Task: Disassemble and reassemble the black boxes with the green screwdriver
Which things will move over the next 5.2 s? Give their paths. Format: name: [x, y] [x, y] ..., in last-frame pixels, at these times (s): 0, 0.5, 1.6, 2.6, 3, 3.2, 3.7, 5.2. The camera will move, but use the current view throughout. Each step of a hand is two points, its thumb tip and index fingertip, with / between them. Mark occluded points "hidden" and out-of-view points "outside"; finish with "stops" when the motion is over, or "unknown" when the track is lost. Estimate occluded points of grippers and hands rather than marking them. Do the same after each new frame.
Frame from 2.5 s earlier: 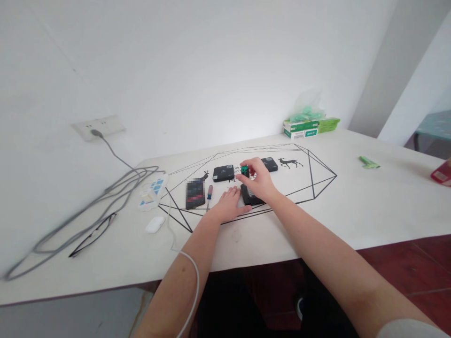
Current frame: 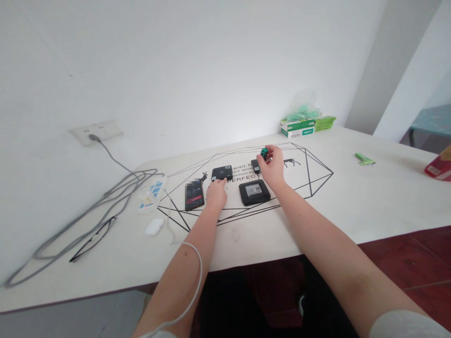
left hand: [221, 188]/[227, 180] [234, 193]/[236, 188] [233, 198]/[234, 190] [240, 203]/[239, 189] [250, 207]/[238, 189] stops
right hand: [260, 156]/[265, 147] [261, 157]/[265, 148] [258, 162]/[256, 151] [263, 157]/[255, 154] [253, 159]/[255, 154] [252, 161]/[257, 153] [263, 158]/[255, 152] [252, 162]/[255, 153]

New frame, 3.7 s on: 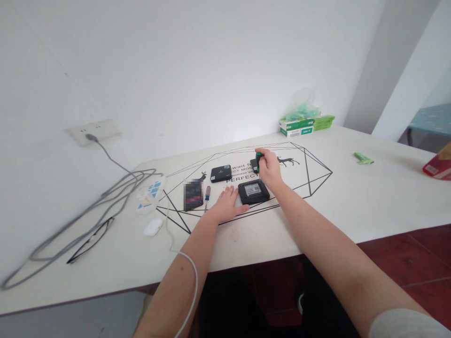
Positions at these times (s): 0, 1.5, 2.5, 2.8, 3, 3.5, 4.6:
right hand: [262, 158]/[255, 151] [251, 162]/[254, 152] [253, 162]/[255, 149] [255, 161]/[257, 148] [256, 160]/[258, 146] [258, 162]/[254, 149] [254, 161]/[256, 147]

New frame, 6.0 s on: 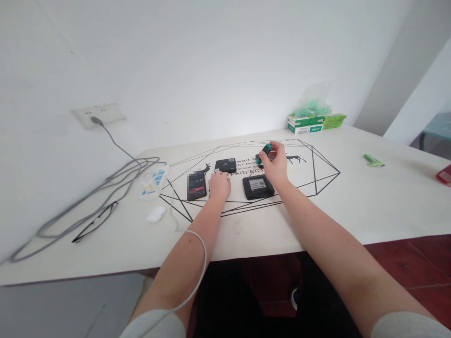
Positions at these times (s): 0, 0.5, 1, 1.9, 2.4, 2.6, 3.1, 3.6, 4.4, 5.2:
green and black screwdriver: [264, 154] [278, 159] [279, 164] [282, 174] stops
black box cover with label: [258, 185] [258, 185] [258, 185] [252, 186] [247, 186] stops
black box base shell: [259, 195] [259, 195] [259, 195] [252, 196] [247, 197] stops
left hand: [226, 179]/[229, 176] [215, 183]/[215, 182] [218, 172]/[217, 168] [211, 167]/[201, 162] [213, 167]/[204, 163] [214, 165]/[205, 161] [216, 164]/[207, 159] [221, 162]/[213, 156] [217, 160]/[209, 156] [219, 168]/[205, 161]
right hand: [261, 153]/[269, 144] [276, 162]/[277, 156] [263, 167]/[268, 170] [249, 195]/[253, 179] [239, 191]/[245, 175] [237, 190]/[244, 174] [237, 194]/[243, 174] [238, 199]/[240, 176] [240, 203]/[240, 178] [241, 203]/[240, 177]

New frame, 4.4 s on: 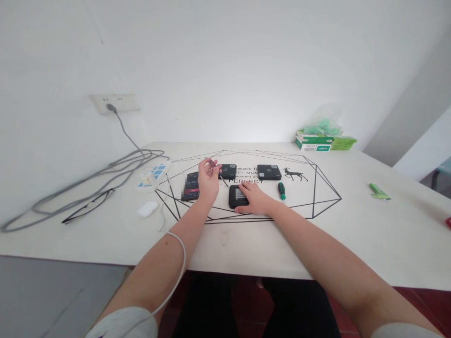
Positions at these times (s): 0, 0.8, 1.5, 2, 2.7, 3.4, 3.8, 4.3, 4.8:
small red and blue screwdriver: [215, 167] [211, 173] [218, 178] [214, 177] [212, 183] [211, 189] stops
black box cover with label: [241, 194] [242, 194] [245, 197] [245, 197] [246, 196] [252, 187] [252, 194] [249, 208] [249, 215]
black box base shell: [239, 206] [240, 205] [243, 208] [243, 208] [245, 206] [248, 202] [249, 200] [246, 195] [248, 194]
left hand: [219, 165]/[211, 159] [220, 172]/[207, 163] [227, 178]/[217, 169] [223, 179]/[218, 170] [229, 190]/[232, 178] unknown
right hand: [234, 212]/[238, 185] [235, 212]/[239, 185] [244, 217]/[240, 187] [242, 217]/[240, 188] [241, 209]/[238, 190] [246, 195]/[247, 178] [259, 184]/[252, 177] [262, 213]/[260, 196] [268, 229]/[261, 209]

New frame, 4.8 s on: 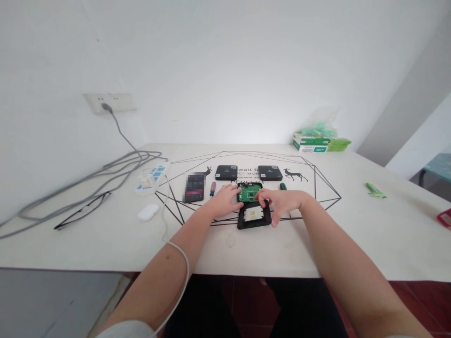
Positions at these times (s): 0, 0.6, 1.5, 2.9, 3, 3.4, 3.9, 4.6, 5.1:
green and black screwdriver: [283, 187] [283, 187] [283, 187] hidden hidden hidden hidden [296, 192] [275, 171]
green circuit board: [250, 193] [246, 195] [251, 195] [255, 185] [255, 185] [272, 184] [274, 187] [276, 191] [276, 191]
left hand: [242, 205]/[243, 191] [242, 204]/[244, 186] [245, 202]/[241, 178] [242, 189]/[249, 185] [244, 190]/[249, 183] [244, 200]/[243, 187] [241, 194]/[239, 178] [239, 232]/[245, 206] [242, 228]/[242, 209]
right hand: [274, 229]/[264, 209] [248, 198]/[246, 196] [243, 193]/[243, 193] [261, 177]/[263, 177] [259, 180]/[262, 176] [278, 178]/[279, 175] unknown

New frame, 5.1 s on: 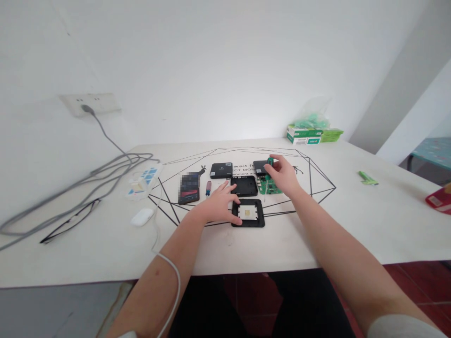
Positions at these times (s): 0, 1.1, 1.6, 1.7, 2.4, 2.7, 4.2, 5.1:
green and black screwdriver: [270, 166] [242, 179] stops
left hand: [240, 225]/[239, 206] [244, 230]/[243, 190] stops
right hand: [267, 166]/[269, 158] [239, 183]/[241, 167] [239, 183]/[241, 168] [238, 183]/[241, 168] [250, 174]/[242, 171] [254, 173]/[246, 170] [248, 178]/[250, 170] [255, 177]/[245, 171]

